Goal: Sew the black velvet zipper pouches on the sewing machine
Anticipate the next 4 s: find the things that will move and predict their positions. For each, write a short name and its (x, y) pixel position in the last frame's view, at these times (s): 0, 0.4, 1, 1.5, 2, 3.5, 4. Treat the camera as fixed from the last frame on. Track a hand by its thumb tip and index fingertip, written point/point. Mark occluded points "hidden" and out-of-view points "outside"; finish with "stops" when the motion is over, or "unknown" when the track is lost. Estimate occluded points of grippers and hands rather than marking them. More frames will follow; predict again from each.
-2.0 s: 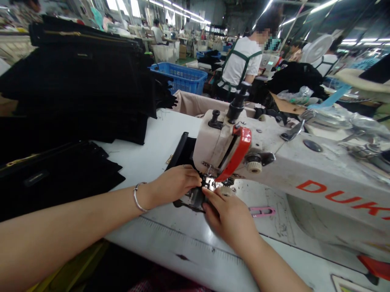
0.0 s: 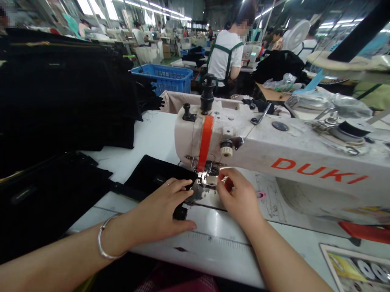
black velvet zipper pouch: (157, 181) (158, 189) (160, 197) (161, 196) (165, 179) (165, 162) (166, 160)
left hand: (192, 224)/(197, 193) (184, 224)/(193, 201) (188, 221)/(195, 213) (189, 224)/(197, 215) (189, 208)/(196, 198) (194, 179)/(196, 181) (194, 178)/(197, 180)
right hand: (220, 181)/(218, 178) (211, 194)/(205, 194) (211, 205)/(196, 201) (209, 210)/(195, 211) (209, 203)/(195, 190) (206, 192)/(198, 184) (206, 192)/(197, 183)

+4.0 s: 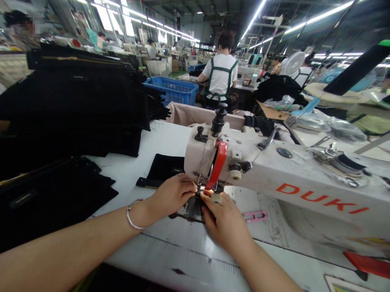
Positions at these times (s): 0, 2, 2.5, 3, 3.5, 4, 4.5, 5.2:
black velvet zipper pouch: (41, 200) (41, 200) (40, 214) outside outside outside outside (160, 193)

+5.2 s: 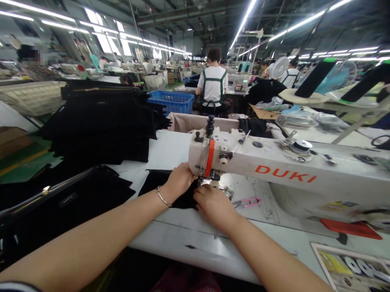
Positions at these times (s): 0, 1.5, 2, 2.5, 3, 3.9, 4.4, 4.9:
black velvet zipper pouch: (171, 189) (172, 187) (172, 185) (172, 186) (171, 189) (173, 185) (173, 184) (175, 175)
left hand: (197, 175)/(197, 174) (195, 192)/(203, 188) (191, 209)/(200, 200) (192, 198)/(201, 193) (193, 210)/(203, 205) (192, 208)/(200, 208) (193, 209)/(200, 209) (192, 197)/(200, 197)
right hand: (197, 202)/(195, 203) (198, 209)/(194, 204) (230, 213)/(210, 206) (201, 218)/(200, 218) (201, 217)/(197, 217) (205, 214)/(200, 213) (205, 214)/(201, 213) (205, 211)/(200, 201)

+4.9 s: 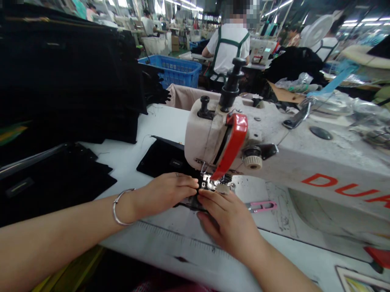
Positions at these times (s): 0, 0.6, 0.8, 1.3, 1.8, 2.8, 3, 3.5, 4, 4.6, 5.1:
black velvet zipper pouch: (169, 162) (171, 152) (170, 152) (157, 217) (166, 218) (171, 211) (171, 209) (171, 211) (173, 208) (179, 179) (182, 163)
left hand: (188, 193)/(198, 193) (198, 175)/(203, 177) (193, 173)/(201, 174) (183, 187)/(197, 187) (195, 202)/(200, 195) (166, 267)/(184, 257) (164, 270)/(179, 264) (172, 272)/(185, 266) (173, 267)/(181, 272) (185, 222)/(194, 221) (191, 196)/(198, 196)
right hand: (202, 213)/(197, 200) (203, 210)/(197, 194) (202, 210)/(197, 194) (205, 215)/(190, 197) (209, 216)/(195, 201) (192, 280)/(183, 271) (193, 279)/(182, 271) (194, 283)/(183, 274) (195, 274)/(185, 261) (198, 232)/(191, 224) (207, 207)/(201, 202)

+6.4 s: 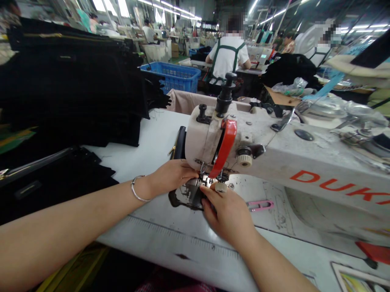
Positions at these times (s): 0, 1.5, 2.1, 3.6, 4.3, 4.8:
black velvet zipper pouch: (182, 152) (164, 197) (164, 195) (167, 170) (169, 161) (170, 161)
left hand: (196, 176)/(200, 178) (189, 222)/(200, 211) (187, 224)/(198, 212) (197, 193)/(200, 193) (199, 181)/(201, 183) (199, 180)/(201, 182)
right hand: (207, 201)/(201, 188) (214, 208)/(202, 205) (212, 213)/(199, 206) (208, 198)/(202, 197) (210, 194)/(202, 186) (211, 195)/(202, 186)

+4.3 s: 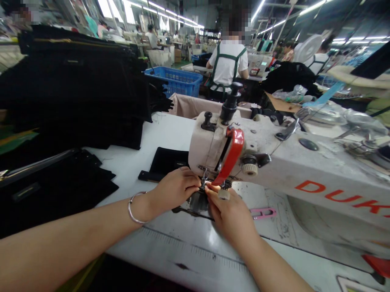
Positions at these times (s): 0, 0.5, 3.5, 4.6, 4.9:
black velvet zipper pouch: (43, 195) (43, 195) (44, 197) outside outside
left hand: (200, 186)/(202, 189) (200, 186)/(203, 188) outside (130, 278)/(144, 250) (134, 277)/(149, 257)
right hand: (211, 200)/(203, 192) (212, 201)/(203, 192) (170, 242)/(159, 233) outside (173, 283)/outside

